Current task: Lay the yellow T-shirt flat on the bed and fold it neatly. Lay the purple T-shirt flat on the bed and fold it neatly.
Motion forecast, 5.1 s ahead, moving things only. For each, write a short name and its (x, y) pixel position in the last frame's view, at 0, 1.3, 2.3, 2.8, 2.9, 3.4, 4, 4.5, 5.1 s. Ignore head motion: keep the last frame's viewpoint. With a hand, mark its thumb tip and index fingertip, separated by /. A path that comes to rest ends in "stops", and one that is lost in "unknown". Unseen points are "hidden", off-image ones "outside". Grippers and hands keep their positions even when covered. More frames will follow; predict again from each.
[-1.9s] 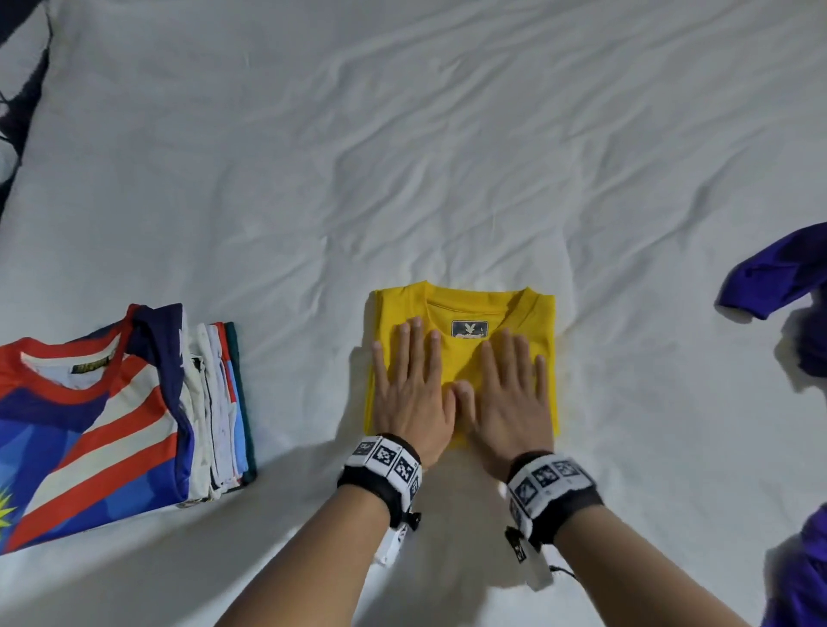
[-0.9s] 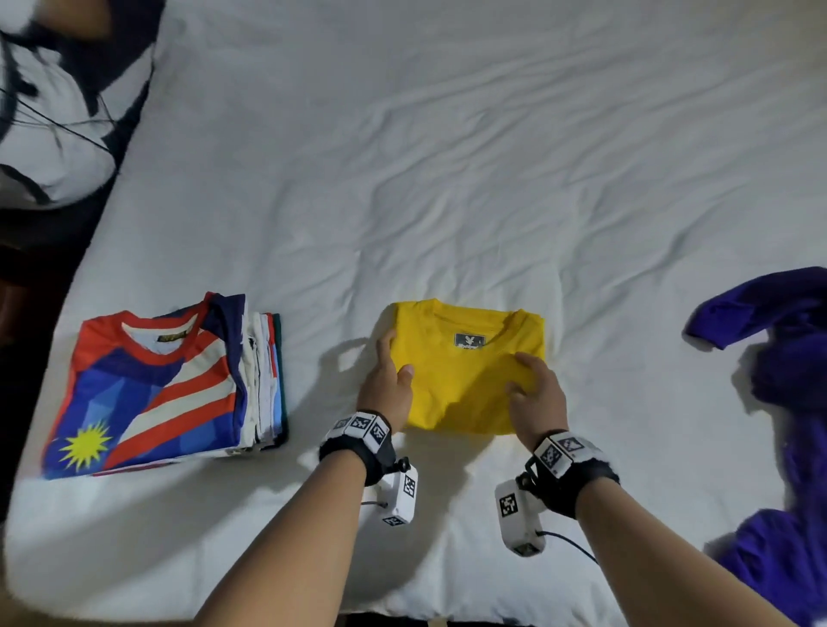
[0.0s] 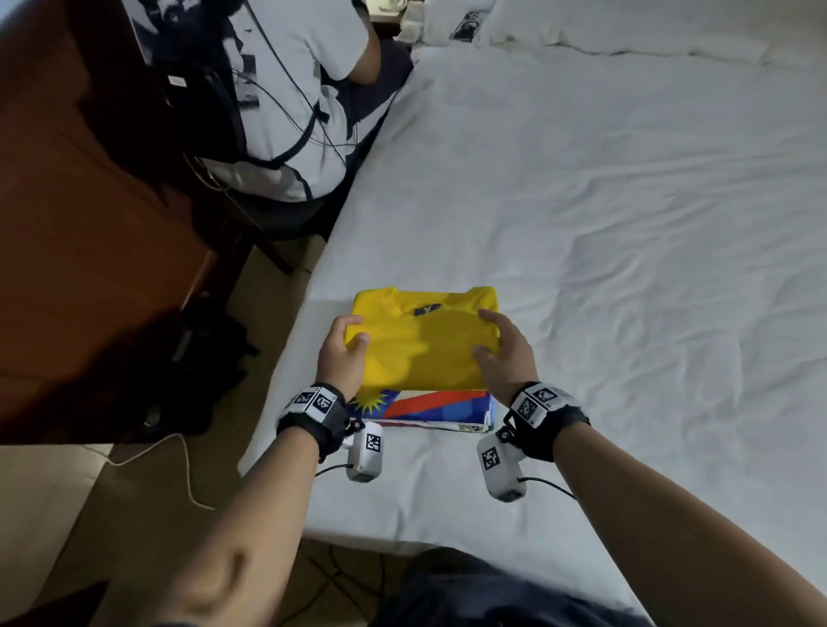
left hand: (365, 337)/(364, 322) (400, 382)/(383, 345) outside outside outside outside outside outside outside
right hand: (481, 351)/(482, 314) (417, 399)/(441, 365) outside outside outside outside outside outside outside

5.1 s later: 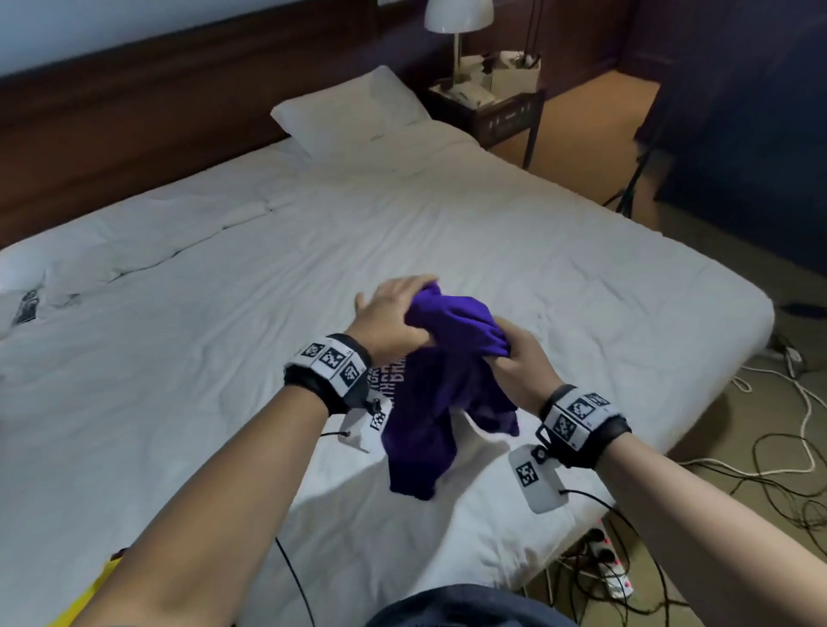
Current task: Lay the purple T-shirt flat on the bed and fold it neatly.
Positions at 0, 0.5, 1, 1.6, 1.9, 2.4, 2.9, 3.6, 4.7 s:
purple T-shirt: (442, 368) (435, 362) (459, 372) (418, 418) (430, 440) (433, 433) (433, 434) (421, 450) (443, 426)
left hand: (431, 336)/(435, 301) (384, 258)/(391, 254) (461, 408)/(449, 397) (403, 360)/(411, 350) (432, 413)/(424, 366) (417, 373)/(430, 375) (398, 364)/(399, 375) (409, 390)/(406, 387) (426, 372)/(434, 376)
right hand: (484, 349)/(472, 344) (466, 385)/(470, 390) (465, 308)/(478, 317) (421, 398)/(423, 387) (437, 366)/(433, 359) (411, 382)/(426, 364) (440, 374)/(440, 381) (416, 393)/(411, 400) (453, 391)/(434, 362)

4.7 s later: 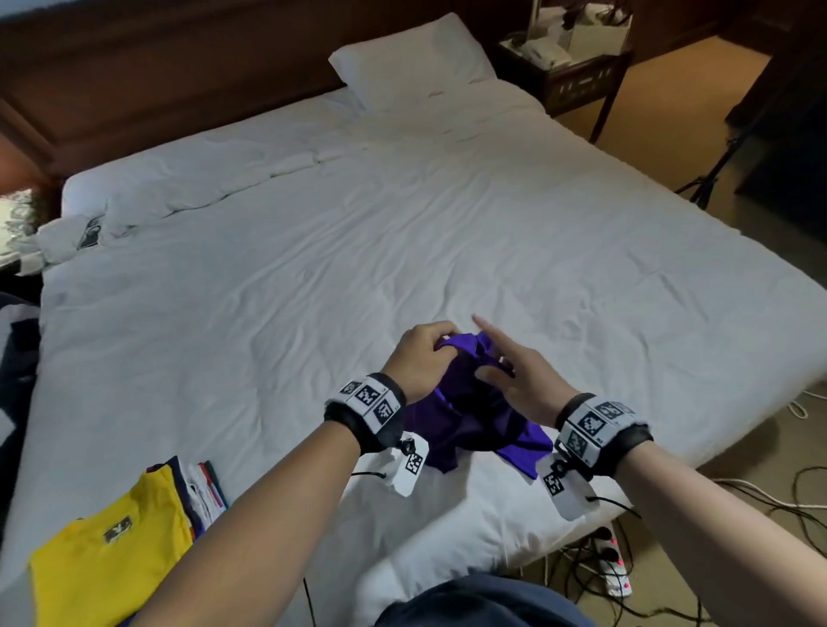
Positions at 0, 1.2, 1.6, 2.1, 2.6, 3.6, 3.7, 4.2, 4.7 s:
purple T-shirt: (465, 403) (440, 412) (432, 390) (413, 222) (382, 242) (418, 381) (419, 382) (417, 393) (416, 391)
left hand: (456, 347)/(463, 353) (381, 395)/(386, 396) (301, 350)/(310, 352) (228, 121)/(230, 99) (184, 260)/(181, 235) (312, 478)/(311, 498) (315, 470)/(312, 488) (300, 497)/(295, 514) (401, 479)/(386, 450)
right hand: (481, 371)/(465, 339) (457, 368)/(441, 361) (508, 314)/(507, 316) (503, 46)/(501, 35) (552, 173)/(557, 155) (538, 420)/(554, 434) (540, 419)/(556, 430) (555, 439)/(566, 445) (441, 471)/(440, 442)

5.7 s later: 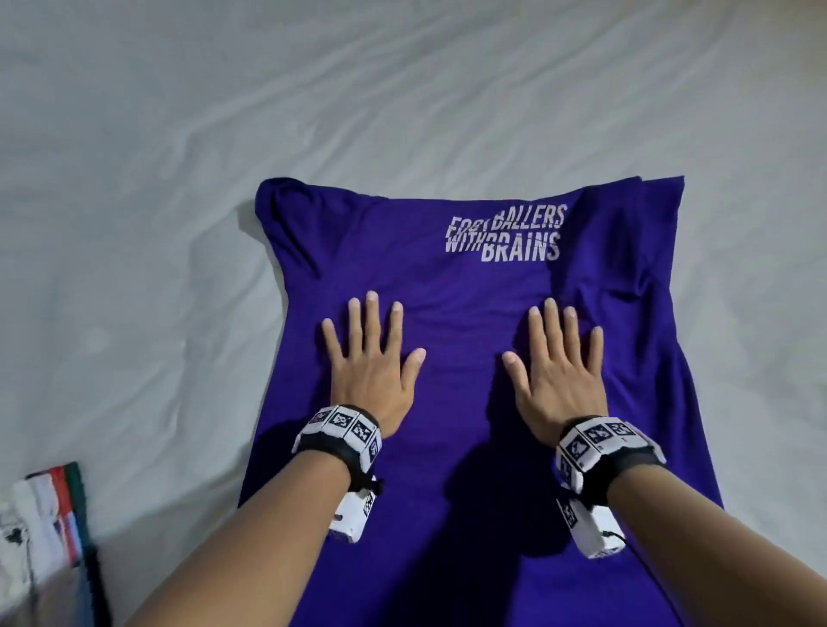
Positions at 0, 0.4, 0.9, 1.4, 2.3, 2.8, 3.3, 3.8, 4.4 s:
purple T-shirt: (472, 433) (473, 356) (480, 338) (473, 377) (502, 322) (515, 329) (532, 328) (545, 316) (556, 340)
left hand: (415, 352)/(391, 311) (422, 203)/(409, 187) (425, 222)/(410, 206) (433, 285)/(433, 263) (480, 186)/(468, 150) (535, 228)/(518, 183) (556, 187)/(571, 157) (562, 137)/(550, 113) (623, 221)/(603, 179)
right hand: (510, 353)/(536, 314) (547, 196)/(545, 176) (550, 231)/(555, 223) (517, 271)/(523, 251) (605, 149)/(613, 143) (728, 185)/(720, 209) (750, 195)/(758, 217) (813, 182)/(771, 220) (769, 205)/(758, 232)

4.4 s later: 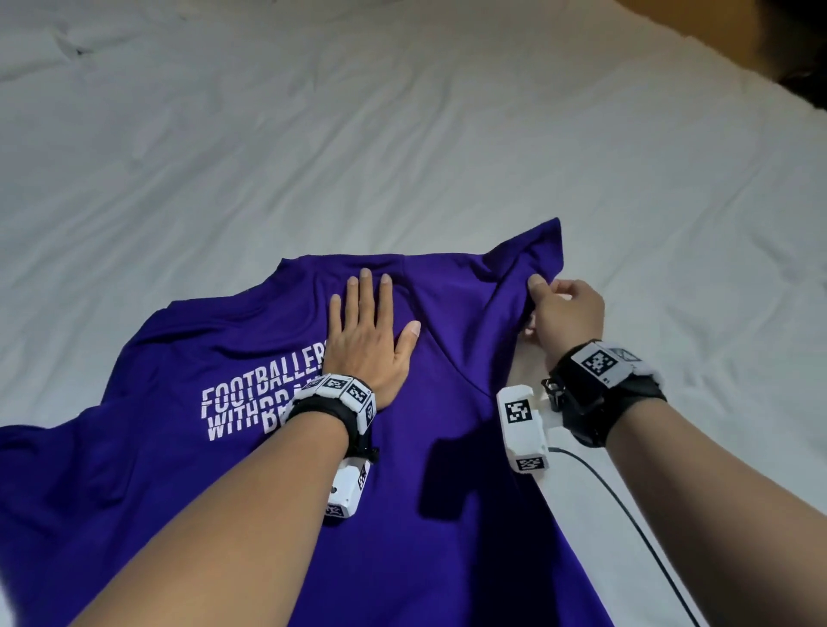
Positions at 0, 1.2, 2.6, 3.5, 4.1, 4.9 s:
purple T-shirt: (381, 498) (388, 502) (349, 479) (326, 498) (303, 516) (311, 507)
left hand: (411, 322)/(381, 280) (411, 325)/(388, 281) (343, 297)/(334, 255) outside outside (107, 360)/(96, 362)
right hand: (529, 267)/(539, 288) (580, 241)/(580, 257) (455, 317)/(468, 273) (182, 448)/(213, 384) (169, 458)/(206, 395) (252, 297)/(269, 271)

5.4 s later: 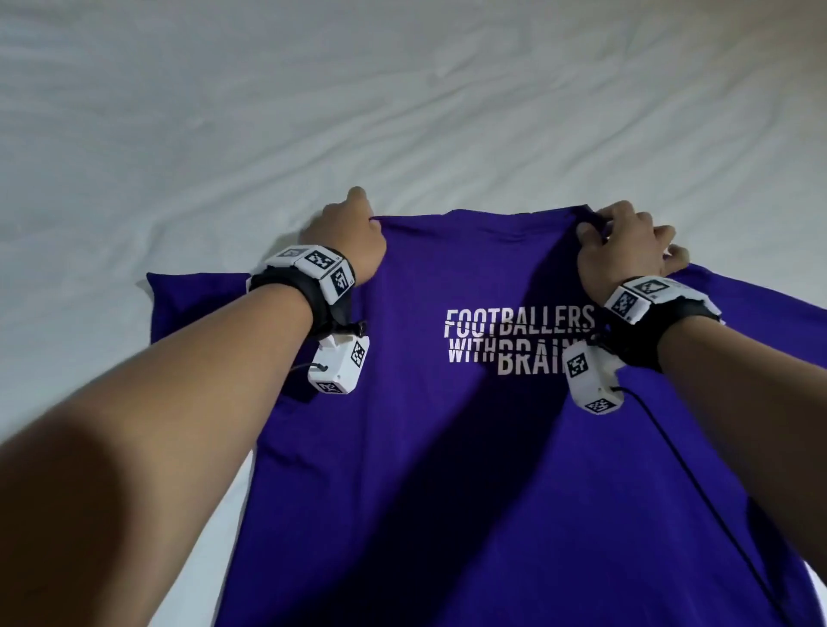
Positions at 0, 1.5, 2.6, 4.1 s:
purple T-shirt: (510, 459) (517, 498) (523, 594) (465, 514)
left hand: (375, 219)/(366, 218) (132, 327)/(110, 334) outside/(245, 617) (787, 508)/(715, 490)
right hand: (591, 224)/(599, 220) (387, 420)/(425, 368) outside (773, 362)/(781, 324)

